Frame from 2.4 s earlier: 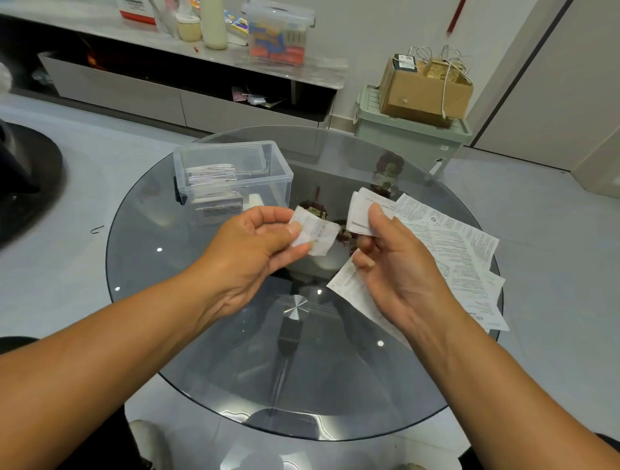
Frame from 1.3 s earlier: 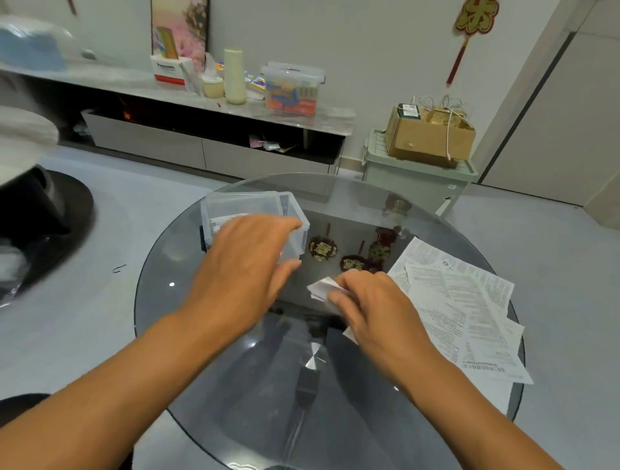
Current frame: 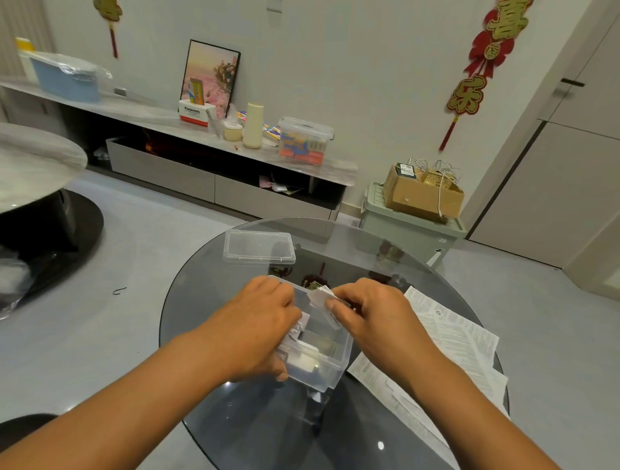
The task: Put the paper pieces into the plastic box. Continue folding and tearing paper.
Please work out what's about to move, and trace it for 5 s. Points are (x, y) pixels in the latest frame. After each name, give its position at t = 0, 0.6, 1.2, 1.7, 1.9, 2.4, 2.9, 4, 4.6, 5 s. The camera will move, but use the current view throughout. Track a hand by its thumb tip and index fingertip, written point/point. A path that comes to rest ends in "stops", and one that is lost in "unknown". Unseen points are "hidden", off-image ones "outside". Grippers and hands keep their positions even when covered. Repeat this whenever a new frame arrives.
clear plastic box: (310, 339) (305, 338) (304, 337) (286, 326) (289, 326) (294, 318) (277, 277) (285, 276) stops
bunch of folded paper slips: (324, 298) (308, 298) (303, 307) (290, 303) hidden hidden hidden hidden hidden hidden
small white paper slip: hidden hidden hidden hidden hidden hidden hidden (393, 387) (376, 373) (370, 371)
left hand: (301, 370)/(308, 312) (292, 366)/(309, 329) (281, 355)/(297, 325) (274, 358)/(275, 313) (272, 358)/(271, 327) (271, 335)/(288, 313) (261, 298)/(266, 286) (374, 400)/(369, 382) (361, 386)/(368, 350) (372, 409)/(369, 354)
right hand: (329, 299)/(328, 303) (318, 301)/(323, 315) (326, 310)/(322, 317) (317, 309)/(312, 306) (302, 308)/(288, 308) (296, 311)/(288, 317) (377, 300)/(368, 281) (387, 400)/(374, 367) (386, 368)/(396, 327) (398, 342)/(395, 320)

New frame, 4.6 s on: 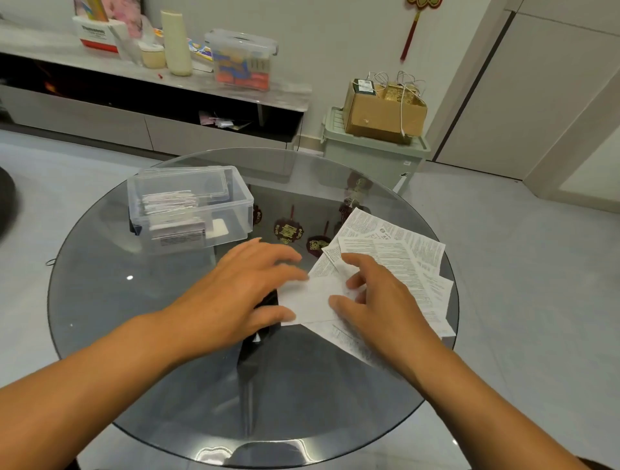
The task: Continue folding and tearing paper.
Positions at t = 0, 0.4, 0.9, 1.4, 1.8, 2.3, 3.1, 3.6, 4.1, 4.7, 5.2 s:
small white paper slip: (312, 300) (302, 299) (302, 292) (299, 276) (297, 273) (240, 263) (209, 252) stops
small printed leaflet: (387, 262) (387, 262) (387, 262) (387, 262) (387, 262) (387, 262) (319, 280) (299, 282) (300, 278) (303, 276) (277, 281)
left hand: (300, 317)/(308, 278) (310, 338)/(309, 282) (291, 291)/(287, 297) (300, 288)/(295, 289) (301, 287)/(293, 262) (232, 255)/(240, 243) (283, 296)/(299, 243) (281, 292)/(284, 293) (291, 299)/(282, 228) (290, 298)/(304, 273) (281, 294)/(288, 289)
right hand: (330, 294)/(340, 250) (339, 265)/(337, 242) (320, 318)/(303, 294) (308, 277)/(317, 300) (307, 286)/(314, 290) (348, 265)/(342, 253) (347, 276)/(342, 256) (350, 318)/(327, 280) (308, 298)/(328, 248) (332, 255)/(329, 275) (308, 293)/(293, 295)

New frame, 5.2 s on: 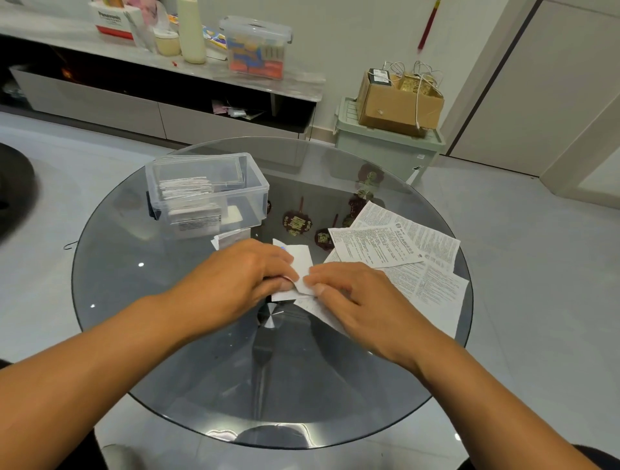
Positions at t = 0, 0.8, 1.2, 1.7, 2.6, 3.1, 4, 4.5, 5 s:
small printed leaflet: (294, 269) (299, 283) (299, 270) (248, 226) stops
small printed paper slip: (376, 246) (376, 246) (376, 246) (350, 238) (329, 276) (331, 279) (306, 269) (306, 272) (278, 250)
left hand: (295, 283)/(302, 278) (293, 284)/(303, 252) (289, 278)/(300, 282) (274, 255)/(287, 238) (308, 284)/(320, 241) (317, 292)/(318, 272) (309, 294)/(320, 239) (296, 279)/(301, 272) (282, 253)/(273, 255)
right hand: (322, 283)/(307, 285) (296, 289)/(316, 258) (341, 270)/(344, 246) (358, 254)/(355, 262) (331, 281)/(351, 233) (366, 242)/(375, 230) (332, 276)/(314, 245) (326, 275)/(313, 257) (353, 256)/(341, 239)

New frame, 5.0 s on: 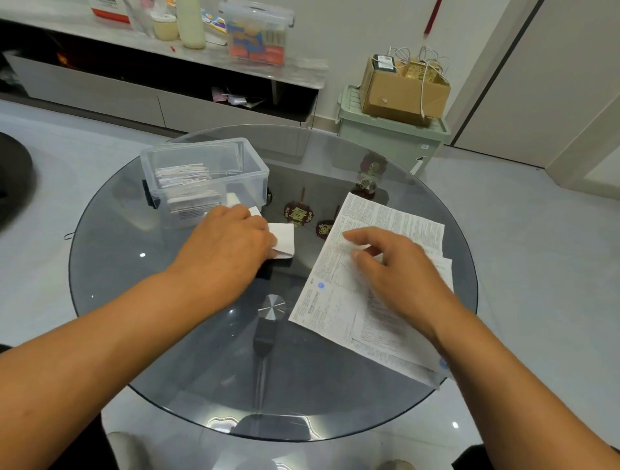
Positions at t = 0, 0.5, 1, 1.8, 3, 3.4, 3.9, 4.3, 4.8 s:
narrow printed leaflet: (383, 315) (383, 315) (383, 315) (404, 297) (373, 259) (347, 265) (349, 264) (345, 258) (326, 271)
left hand: (284, 244)/(274, 246) (312, 260)/(282, 251) (323, 295)/(346, 259) (338, 312)/(360, 267) (324, 268)/(321, 271) (319, 279)/(313, 208) (322, 282)/(327, 252) (325, 281)/(337, 256) (306, 282)/(311, 274)
right hand: (357, 247)/(344, 230) (394, 275)/(421, 238) (402, 242)/(420, 221) (405, 240)/(406, 227) (386, 284)/(377, 231) (355, 265)/(382, 228) (364, 225)/(375, 212) (357, 239)/(377, 208) (348, 258)/(330, 247)

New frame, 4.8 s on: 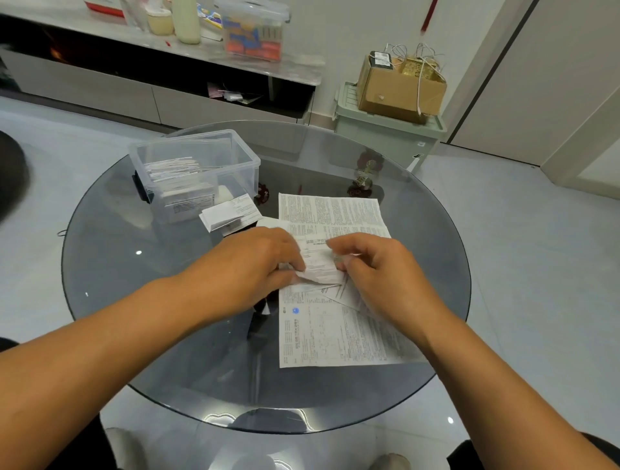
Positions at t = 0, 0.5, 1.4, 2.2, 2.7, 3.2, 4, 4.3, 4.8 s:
small white paper slip: (219, 216) (219, 216) (219, 216) hidden hidden (178, 231) hidden hidden hidden
small printed leaflet: (243, 210) (243, 210) (243, 210) (243, 210) (243, 210) (243, 210) (237, 214) (245, 218) (250, 257)
small printed paper slip: (273, 224) (277, 227) (283, 234) hidden hidden hidden hidden hidden hidden
narrow printed leaflet: (318, 264) (327, 257) (322, 243) (318, 227) (305, 221) (281, 222) (281, 226) (283, 223) (267, 245)
left hand: (301, 277)/(306, 269) (292, 262)/(308, 254) (280, 232)/(274, 237) (242, 213)/(230, 194) (208, 228)/(196, 220) (186, 232)/(157, 218) (228, 215)/(223, 194) (237, 221)/(229, 225) (247, 267)/(253, 233)
right hand: (343, 254)/(325, 243) (330, 256)/(346, 260) (332, 236)/(322, 241) (334, 220)/(332, 230) (314, 222)/(316, 241) (288, 218)/(290, 236) (299, 224)/(303, 240) (297, 220)/(298, 239) (273, 246)/(267, 227)

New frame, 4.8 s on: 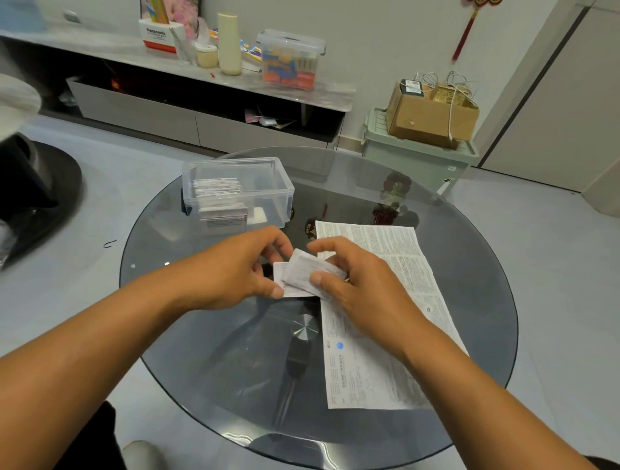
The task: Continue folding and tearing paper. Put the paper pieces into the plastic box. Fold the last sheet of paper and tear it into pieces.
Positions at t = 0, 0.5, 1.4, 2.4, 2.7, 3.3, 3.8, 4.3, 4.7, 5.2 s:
clear plastic box: (238, 196) (238, 196) (237, 193) (270, 258) (267, 257) (259, 256) (252, 213) (255, 207) stops
narrow printed leaflet: (310, 271) (304, 251) (352, 224) (282, 208) (262, 204) hidden hidden hidden hidden hidden
small leaflet with bold print: (360, 311) (360, 311) (360, 311) (360, 311) (360, 311) (360, 311) (360, 311) (360, 311) (377, 335) (379, 320)
large printed sheet: (383, 312) (383, 312) (383, 312) (383, 312) (383, 312) (383, 312) (383, 312) (383, 312) (383, 325) (382, 326)
left hand: (286, 290)/(294, 257) (294, 267)/(301, 237) (228, 225)/(236, 185) (251, 302)/(274, 232) (246, 295)/(259, 242) (229, 265)/(256, 248) (229, 231)/(245, 225) (355, 342)/(367, 281) (355, 360)/(353, 286) (359, 373)/(355, 283)
right hand: (313, 271)/(308, 252) (319, 253)/(309, 232) (351, 228)/(346, 228) (285, 202)/(286, 209) (278, 205)/(288, 223) (269, 220)/(264, 221) (303, 203)/(299, 198) (392, 281)/(404, 263) (392, 281)/(398, 266) (397, 302)/(378, 273)

